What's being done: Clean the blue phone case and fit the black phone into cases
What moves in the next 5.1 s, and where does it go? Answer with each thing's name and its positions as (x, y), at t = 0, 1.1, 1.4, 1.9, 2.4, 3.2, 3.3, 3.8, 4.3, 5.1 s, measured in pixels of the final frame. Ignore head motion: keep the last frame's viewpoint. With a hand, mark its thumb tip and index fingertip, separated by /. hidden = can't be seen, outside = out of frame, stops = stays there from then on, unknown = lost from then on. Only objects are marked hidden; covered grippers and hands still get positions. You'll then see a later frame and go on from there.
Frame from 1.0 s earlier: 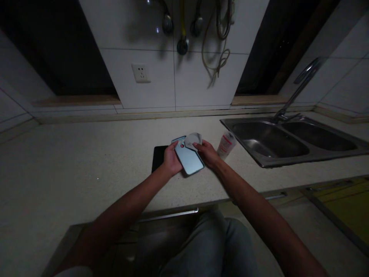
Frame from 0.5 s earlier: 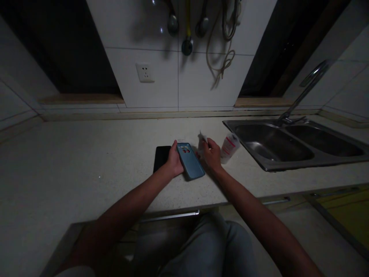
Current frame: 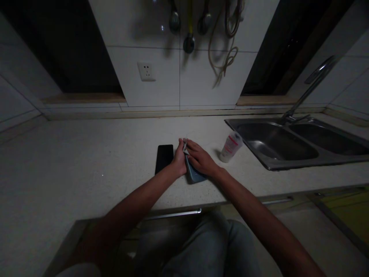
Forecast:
blue phone case: (193, 168) (193, 160) (192, 159) (195, 165) (193, 161) (193, 159) (193, 161) (195, 165) (194, 162) (197, 165)
small white wipe: (186, 148) (201, 173) (198, 166) (192, 149) (192, 158) (192, 173) (197, 164) (193, 144) (190, 160) (199, 145)
left hand: (182, 139)/(193, 143) (182, 142)/(199, 147) (182, 141)/(196, 145) (188, 142)/(200, 144) (187, 143)/(199, 144) (185, 142)/(197, 147) (186, 142)/(198, 147) (190, 142)/(200, 147) (188, 142)/(197, 148) (192, 141)/(201, 150)
right hand: (188, 157)/(180, 148) (197, 191)/(199, 176) (192, 183)/(197, 162) (187, 158)/(190, 147) (179, 168)/(180, 151) (200, 174)/(198, 174) (202, 168)/(200, 168) (195, 145)/(194, 147) (189, 165)/(189, 168) (203, 148)/(203, 150)

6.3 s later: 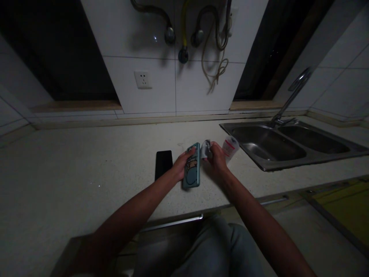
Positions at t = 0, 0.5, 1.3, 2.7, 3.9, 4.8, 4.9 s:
blue phone case: (192, 165) (195, 170) (195, 172) (193, 169) stops
small white wipe: (206, 149) (198, 147) (187, 159) (197, 173) (193, 184) (199, 170) (201, 164)
left hand: (195, 149)/(196, 152) (195, 155)/(198, 154) (184, 147)/(198, 153) stops
right hand: (209, 146)/(208, 149) (200, 150)/(199, 151) (189, 168)/(183, 167) (201, 182)/(193, 174) (198, 189)/(191, 190) (205, 176)/(202, 176) (203, 166)/(202, 167)

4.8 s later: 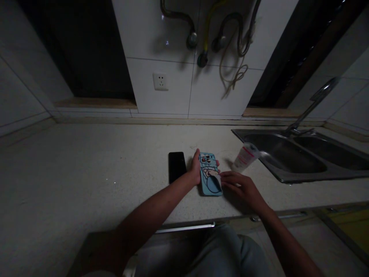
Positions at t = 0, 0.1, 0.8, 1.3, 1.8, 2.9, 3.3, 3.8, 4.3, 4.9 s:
blue phone case: (210, 174) (210, 174) (209, 176) (211, 174) (222, 171) (224, 179) (224, 179) (224, 182) stops
black phone with white back: (177, 166) (177, 166) (177, 166) (177, 166) (177, 166) (177, 166) (177, 166) (177, 166) (177, 169) (189, 158)
small white wipe: (214, 175) (216, 169) (203, 161) (217, 184) (236, 177) (236, 179) (233, 177) (251, 183) (251, 187) (250, 188)
left hand: (198, 151)/(214, 156) (200, 151)/(216, 156) (200, 151)/(210, 157) (200, 148)/(211, 156) (214, 150)/(213, 155) (213, 164)/(210, 159) (211, 164)/(209, 160) (201, 159)/(200, 156) (189, 165)/(176, 155) (196, 152)/(195, 152)
right hand: (222, 181)/(218, 182) (219, 171)/(217, 172) (205, 169)/(201, 170) (220, 191)/(216, 193) (230, 181)/(234, 187) (253, 174)/(254, 174) (236, 174)/(235, 178) (252, 171)/(252, 175) (249, 173)/(248, 177) (249, 173)/(248, 178)

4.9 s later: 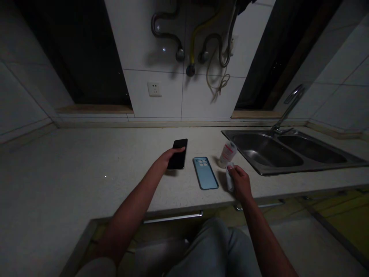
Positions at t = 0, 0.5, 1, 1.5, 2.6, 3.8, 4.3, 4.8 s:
black phone with white back: (178, 155) (187, 163) (187, 160) (188, 159) (189, 161) (181, 153) (185, 158) (189, 161)
small white wipe: (229, 178) (228, 176) (199, 145) (182, 157) (191, 148) (189, 155) (192, 148) (195, 151)
left hand: (185, 150)/(185, 150) (180, 146)/(194, 153) (179, 145)/(194, 150) (179, 144)/(191, 149) (182, 145)/(196, 150) (177, 142)/(187, 146) (180, 142)/(192, 151) (189, 147)/(195, 160)
right hand: (228, 166)/(229, 171) (227, 165)/(227, 170) (198, 144)/(199, 142) (183, 161)/(180, 160) (191, 148)/(190, 148) (189, 155)/(185, 155) (193, 147)/(191, 144) (196, 144)/(190, 144)

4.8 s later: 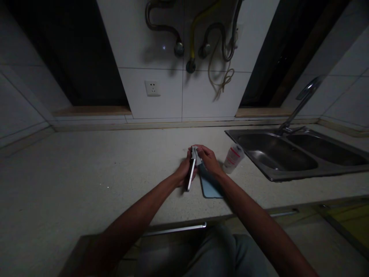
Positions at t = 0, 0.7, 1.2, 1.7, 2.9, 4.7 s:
small white wipe: (197, 156) (197, 156) (189, 164) (185, 172) (192, 165) (182, 159)
left hand: (190, 152)/(197, 166) (187, 151)/(198, 157) (180, 149)/(192, 155) (179, 148)/(193, 152) stops
right hand: (197, 149)/(191, 148) (196, 151)/(194, 151) (189, 165)/(183, 160) (185, 170)/(181, 167) (192, 163)/(192, 165) (186, 167)/(181, 158)

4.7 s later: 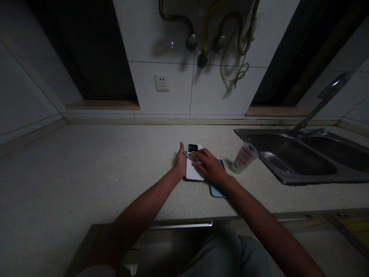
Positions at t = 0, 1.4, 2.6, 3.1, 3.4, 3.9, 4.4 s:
black phone with white back: (195, 163) (194, 167) (192, 163) (191, 161) (195, 165) (197, 168) (204, 173)
small white wipe: (190, 156) (204, 149) (203, 154) (214, 152) (218, 157) hidden hidden
left hand: (184, 143)/(201, 148) (194, 146)/(205, 155) (189, 142)/(202, 151) (187, 143)/(198, 149) (198, 150)/(201, 155) (204, 155)/(203, 160) (216, 162)/(210, 164)
right hand: (195, 164)/(190, 155) (207, 152)/(206, 153) (206, 159)/(205, 159) (214, 157)/(216, 153) (218, 162)/(216, 153) (232, 171)/(231, 166) (208, 175)/(206, 172)

